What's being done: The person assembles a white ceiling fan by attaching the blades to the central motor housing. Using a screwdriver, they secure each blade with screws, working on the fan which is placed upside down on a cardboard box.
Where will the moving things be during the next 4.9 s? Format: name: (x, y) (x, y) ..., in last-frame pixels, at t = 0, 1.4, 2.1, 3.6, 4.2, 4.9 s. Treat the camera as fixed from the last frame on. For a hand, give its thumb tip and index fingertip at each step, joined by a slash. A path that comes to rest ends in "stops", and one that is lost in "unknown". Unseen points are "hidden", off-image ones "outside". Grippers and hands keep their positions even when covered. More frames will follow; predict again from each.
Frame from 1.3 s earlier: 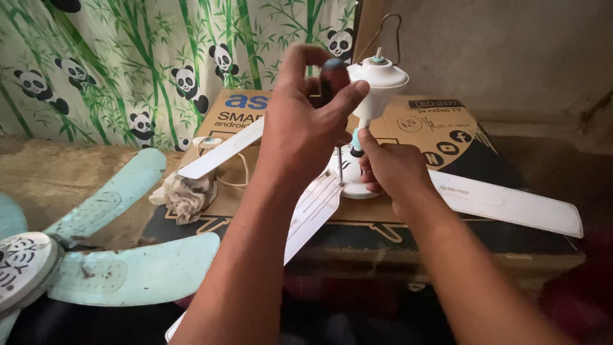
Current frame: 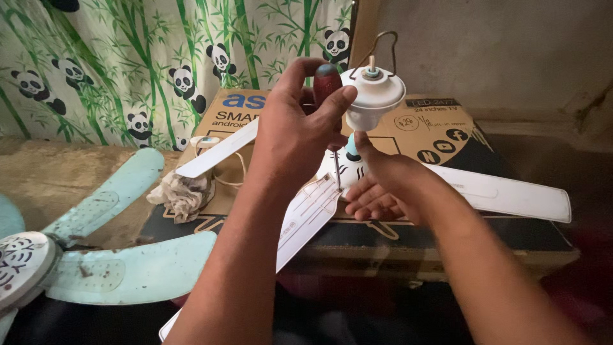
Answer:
red-handled screwdriver: (332, 123) (268, 209) (298, 243) (268, 249) (254, 250) (246, 256)
white fan blade: (285, 240) (261, 247) (287, 257) (257, 263) (245, 267) (236, 270)
left hand: (353, 90)/(332, 69) (284, 138)/(276, 161) (323, 184)/(310, 194) (289, 181)/(271, 199) (268, 183)/(253, 204) (259, 186)/(244, 206)
right hand: (362, 130)/(354, 195) (342, 181)/(342, 187) (343, 180)/(342, 198) (305, 180)/(313, 190) (296, 158)/(298, 166) (278, 154)/(282, 162)

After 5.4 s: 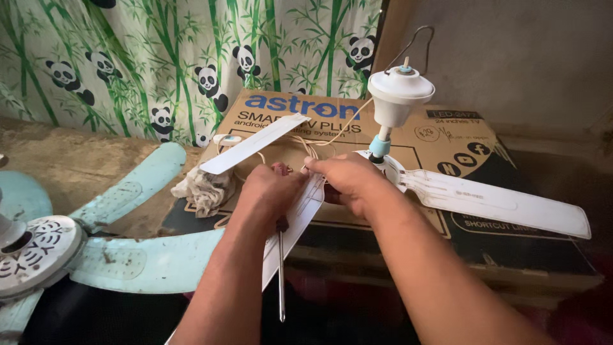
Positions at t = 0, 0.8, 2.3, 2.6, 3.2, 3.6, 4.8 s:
red-handled screwdriver: (281, 240) (274, 247) (254, 207) (221, 215) (208, 221) (206, 212) (317, 156)
white fan blade: (270, 254) (263, 262) (279, 209) (284, 152) (275, 136) (265, 137) (263, 140)
left hand: (307, 173)/(287, 191) (293, 181)/(279, 198) (269, 147)/(263, 168) (264, 158)/(248, 164) (242, 159)/(224, 159) (222, 154)/(205, 161) (344, 109)/(325, 131)
right hand: (306, 161)/(305, 171) (293, 173)/(304, 172) (297, 177)/(296, 192) (308, 128)/(313, 142) (289, 139)/(292, 145) (284, 139)/(286, 144) (376, 166)/(405, 140)

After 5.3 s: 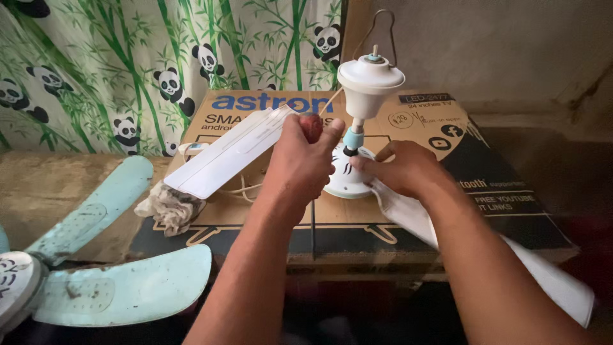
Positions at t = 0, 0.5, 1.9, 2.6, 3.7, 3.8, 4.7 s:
red-handled screwdriver: (311, 177) (305, 167) (332, 119) (340, 123) (349, 124) stops
left hand: (340, 121)/(321, 135) (322, 108)/(297, 104) (347, 90)/(327, 79) (360, 101)/(336, 90) (361, 108)/(361, 57) (361, 110)/(366, 56) (352, 113)/(357, 56)
right hand: (353, 167)/(381, 166) (354, 165)/(383, 187) (358, 189)/(364, 182) (356, 195)/(364, 190) (355, 192)/(364, 188) (353, 187)/(357, 181) (389, 109)/(357, 116)

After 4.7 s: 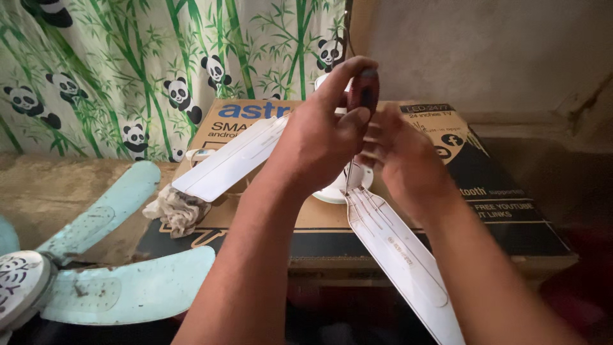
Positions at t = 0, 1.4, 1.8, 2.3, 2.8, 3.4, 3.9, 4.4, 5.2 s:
red-handled screwdriver: (356, 129) (344, 133) (343, 134) (356, 126) (354, 123) (344, 123) (340, 124) (337, 124) (344, 124)
left hand: (357, 117)/(362, 62) (342, 115)/(338, 63) (342, 114)/(342, 71) (361, 110)/(352, 60) (353, 103)/(347, 58) (348, 100)/(342, 52) (344, 102)/(338, 52) (347, 104)/(321, 59) (349, 81)/(343, 38)
right hand: (393, 113)/(361, 120) (380, 71)/(357, 75) (356, 92)/(348, 78) (374, 80)/(357, 71) (370, 173)/(375, 187) (349, 192)/(344, 208) (353, 192)/(345, 205) stops

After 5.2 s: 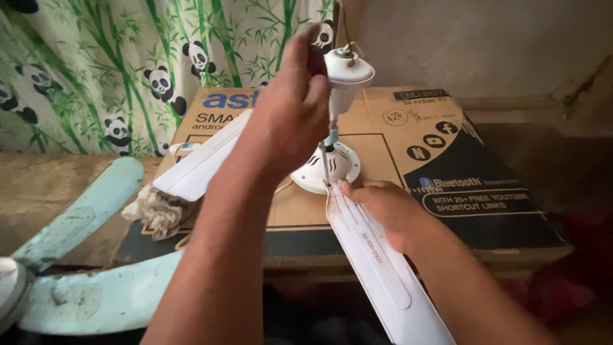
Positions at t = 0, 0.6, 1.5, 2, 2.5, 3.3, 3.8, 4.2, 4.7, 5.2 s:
left hand: (324, 71)/(315, 23) (360, 76)/(323, 47) (350, 65)/(307, 54) (329, 69)/(331, 65) (336, 60)/(309, 47) (345, 76)/(315, 66) (363, 74)/(308, 59) (341, 81)/(333, 65) (353, 82)/(332, 32) (357, 82)/(328, 45)

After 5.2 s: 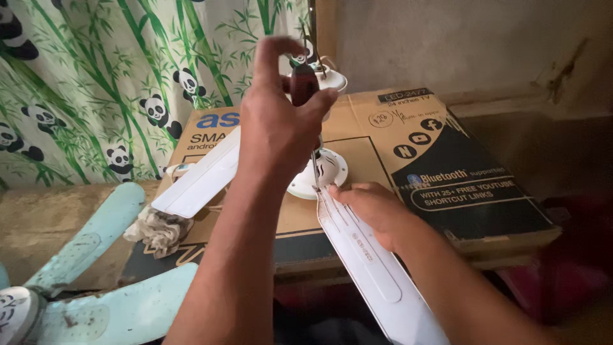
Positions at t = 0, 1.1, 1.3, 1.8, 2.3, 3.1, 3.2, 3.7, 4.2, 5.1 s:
left hand: (328, 93)/(299, 62) (318, 85)/(315, 63) (336, 95)/(310, 67) (328, 83)/(322, 56) (341, 97)/(312, 62) (316, 92)/(312, 57) (318, 98)/(310, 63) (314, 85)/(288, 44) (324, 89)/(283, 65) (312, 89)/(303, 59)

